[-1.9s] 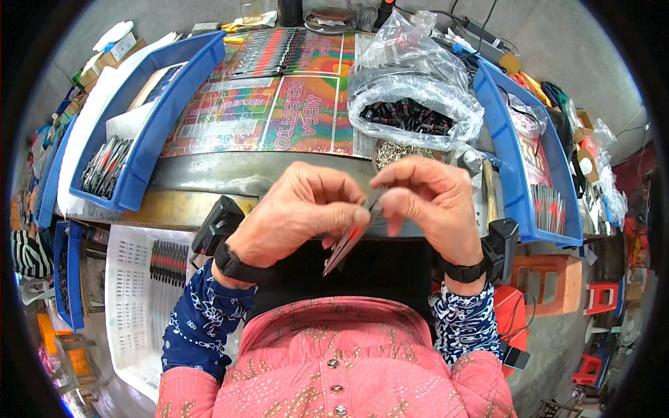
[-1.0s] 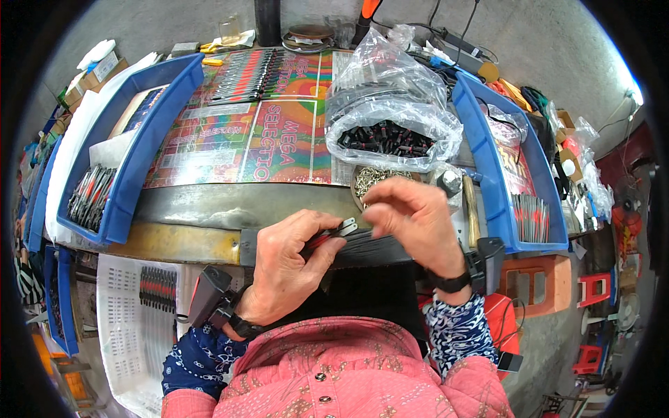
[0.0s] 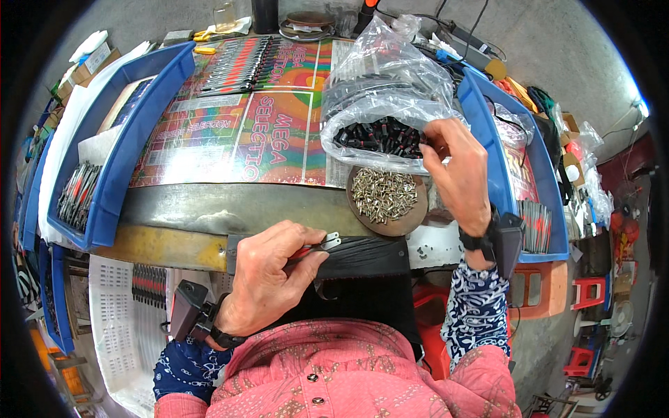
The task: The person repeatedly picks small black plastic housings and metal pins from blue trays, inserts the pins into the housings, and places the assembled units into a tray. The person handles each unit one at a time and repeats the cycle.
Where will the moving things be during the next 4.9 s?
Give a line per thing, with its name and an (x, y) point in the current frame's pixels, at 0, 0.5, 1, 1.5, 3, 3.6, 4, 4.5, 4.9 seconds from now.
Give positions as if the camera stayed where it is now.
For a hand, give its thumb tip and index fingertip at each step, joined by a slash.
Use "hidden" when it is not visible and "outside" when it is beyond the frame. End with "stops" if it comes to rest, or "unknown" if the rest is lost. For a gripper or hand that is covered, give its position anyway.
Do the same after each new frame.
pair of red and grey metal arms: (313, 248) (331, 273) (335, 292) (332, 295) (317, 312) (322, 316) (323, 313) (331, 301) (315, 277)
black plastic housing with red ring: (429, 142) (404, 249) (382, 272) (371, 280) (344, 305) (341, 313) (345, 308) (357, 295) (341, 270)
left hand: (319, 255)/(318, 236) (333, 282)/(332, 264) (336, 299)/(338, 284) (335, 300)/(336, 286) (329, 313)/(328, 300) (327, 321)/(328, 309) (332, 317)/(330, 303) (339, 302)/(341, 289) (326, 284)/(324, 266)
right hand: (426, 146)/(428, 132) (397, 256)/(407, 232) (378, 276)/(378, 253) (372, 279)/(364, 265) (346, 313)/(344, 297) (343, 317)/(339, 304) (347, 313)/(344, 298) (360, 303)/(357, 281) (399, 237)/(407, 213)

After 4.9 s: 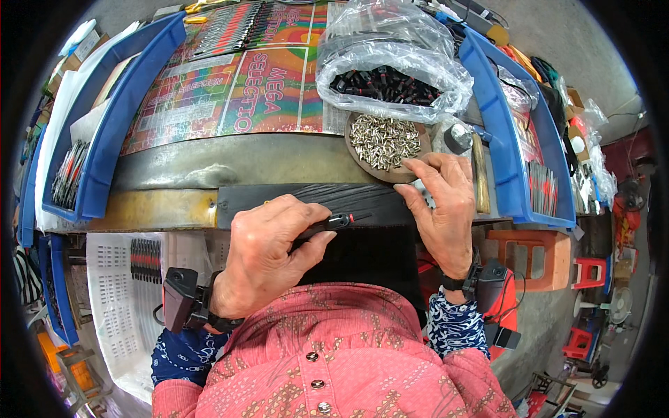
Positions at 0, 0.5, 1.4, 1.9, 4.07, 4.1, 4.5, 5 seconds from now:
black plastic housing with red ring: (341, 220) (342, 216) (346, 239) (348, 252) (347, 246) (347, 247) (347, 243) (350, 219)
left hand: (325, 237)/(322, 216) (325, 234)/(321, 212) (339, 256)/(333, 246) (335, 268)/(333, 250) (327, 258)/(332, 240) (328, 259)/(332, 240) (333, 256)/(338, 236) (333, 233)/(334, 217)
right hand: (403, 188)/(411, 162) (402, 187)/(405, 171) (361, 242)/(360, 231) (364, 244)/(367, 238) (352, 248)/(351, 234) (351, 248)/(351, 235) (351, 236)/(357, 235) (392, 199)/(398, 182)

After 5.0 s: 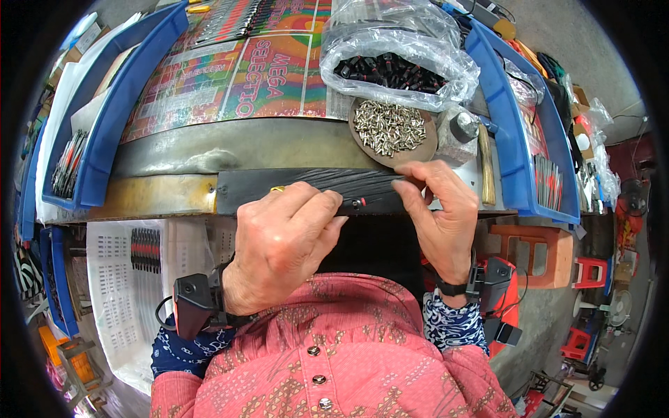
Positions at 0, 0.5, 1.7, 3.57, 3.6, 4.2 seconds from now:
black plastic housing with red ring: (353, 205) (341, 197) (348, 222) stops
left hand: (335, 219)/(337, 202) (324, 214)/(323, 196) (334, 240)/(328, 225) (326, 239)/(329, 224) stops
right hand: (397, 186)/(402, 168) (396, 174)/(398, 155) (360, 230)/(369, 221) (347, 230)/(344, 209) (347, 229)/(344, 210) (354, 219)/(352, 214)

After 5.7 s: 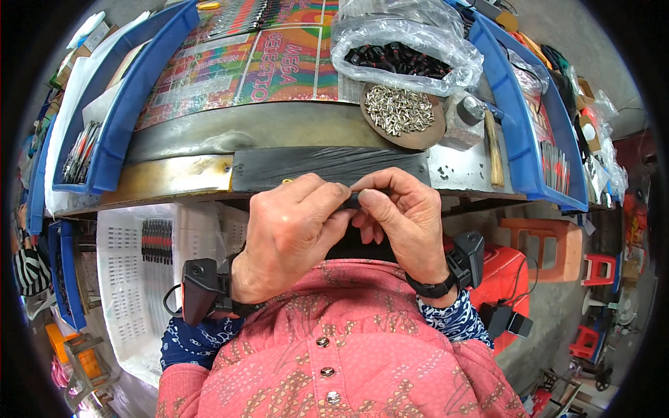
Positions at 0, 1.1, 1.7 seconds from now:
black plastic housing with red ring: (353, 200) (353, 204) (260, 86)
left hand: (340, 212)/(343, 200) (345, 215)/(344, 204) (253, 99)/(245, 80)
right hand: (364, 191)/(356, 192) (362, 192)/(358, 199) (403, 166)/(398, 153)

